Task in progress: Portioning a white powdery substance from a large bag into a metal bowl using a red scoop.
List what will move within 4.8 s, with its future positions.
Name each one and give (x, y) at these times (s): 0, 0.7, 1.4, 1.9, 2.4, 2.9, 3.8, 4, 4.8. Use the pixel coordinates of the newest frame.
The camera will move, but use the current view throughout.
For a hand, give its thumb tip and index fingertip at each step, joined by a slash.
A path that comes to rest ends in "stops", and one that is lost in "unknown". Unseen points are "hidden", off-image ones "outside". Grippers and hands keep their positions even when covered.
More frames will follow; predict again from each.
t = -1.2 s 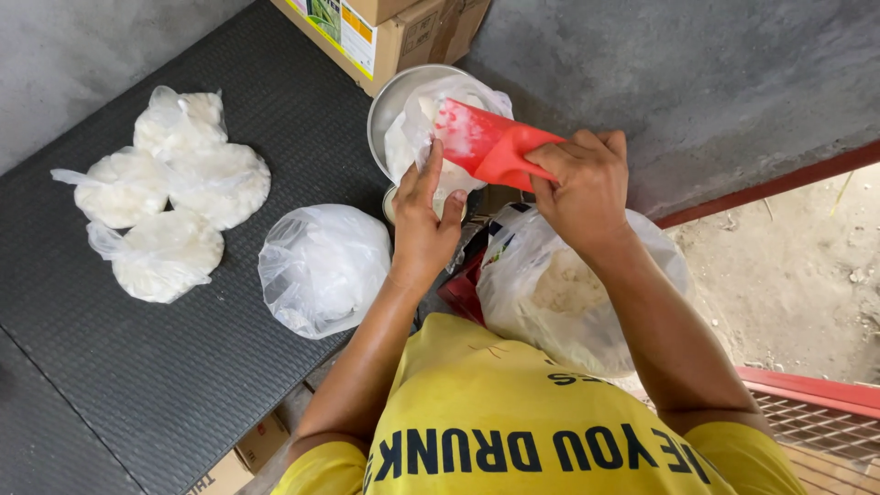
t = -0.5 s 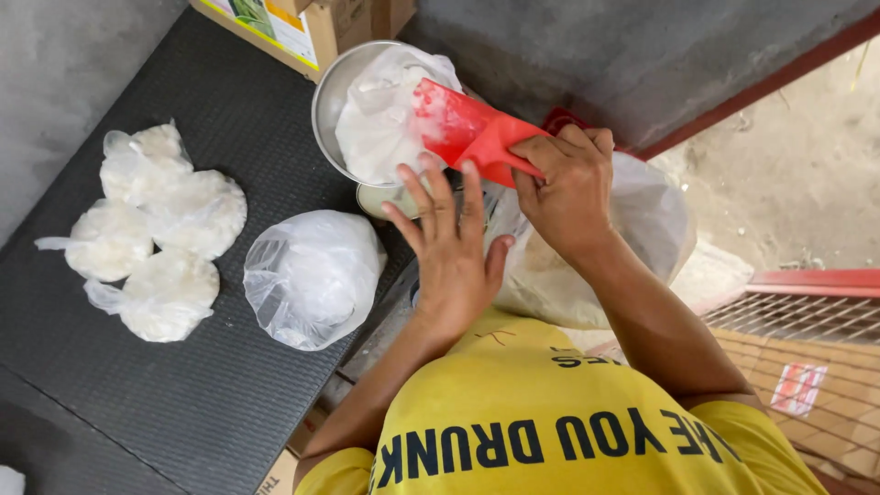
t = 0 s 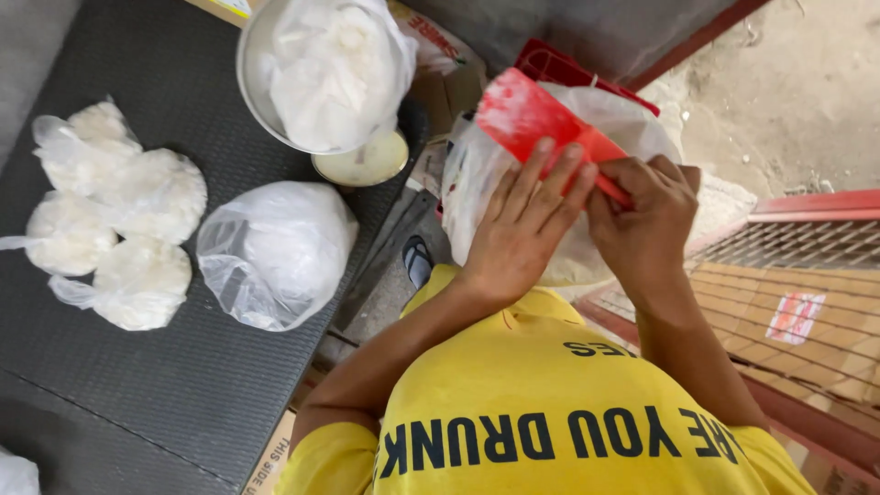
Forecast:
red plastic scoop: (547, 131) (557, 167) (517, 167) (513, 171) (516, 168) (565, 173) (379, 43) (373, 50) (368, 61)
left hand: (549, 217)/(588, 168) (566, 208)/(584, 172) (529, 203)/(526, 168) (521, 208)/(518, 172) (524, 203)/(522, 162) (605, 245)/(619, 195) (335, 99)/(317, 47) (318, 108)/(303, 60) (286, 108)/(275, 90)
right hand: (588, 186)/(597, 179) (594, 194)/(597, 187) (536, 175)/(541, 180) (527, 184)/(536, 190) (535, 182)/(540, 185) (612, 219)/(618, 209) (418, 56)/(425, 45) (417, 64)/(415, 57) (404, 69)/(402, 67)

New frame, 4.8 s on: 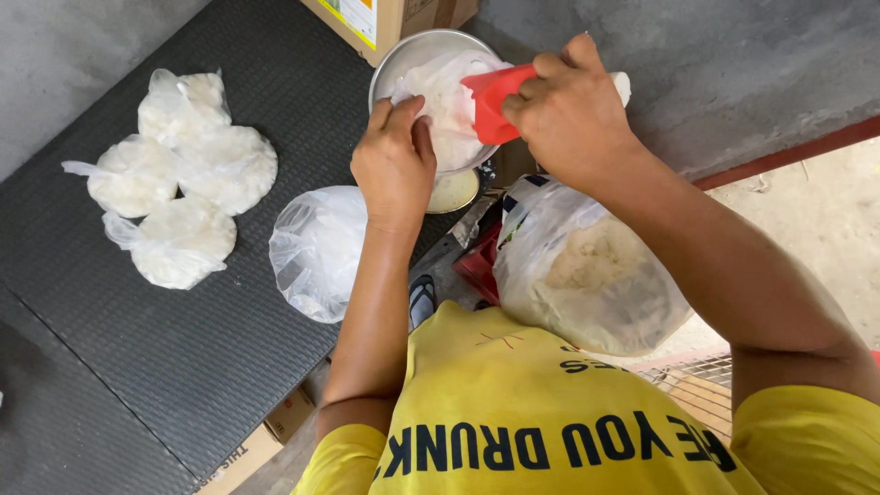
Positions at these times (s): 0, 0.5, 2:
red plastic scoop: (503, 102) (521, 91) (536, 121)
left hand: (420, 121)/(418, 103) (421, 149)/(427, 97) (429, 160)/(427, 81)
right hand: (532, 116)/(531, 114) (550, 94)/(557, 101) (581, 146)/(588, 135)

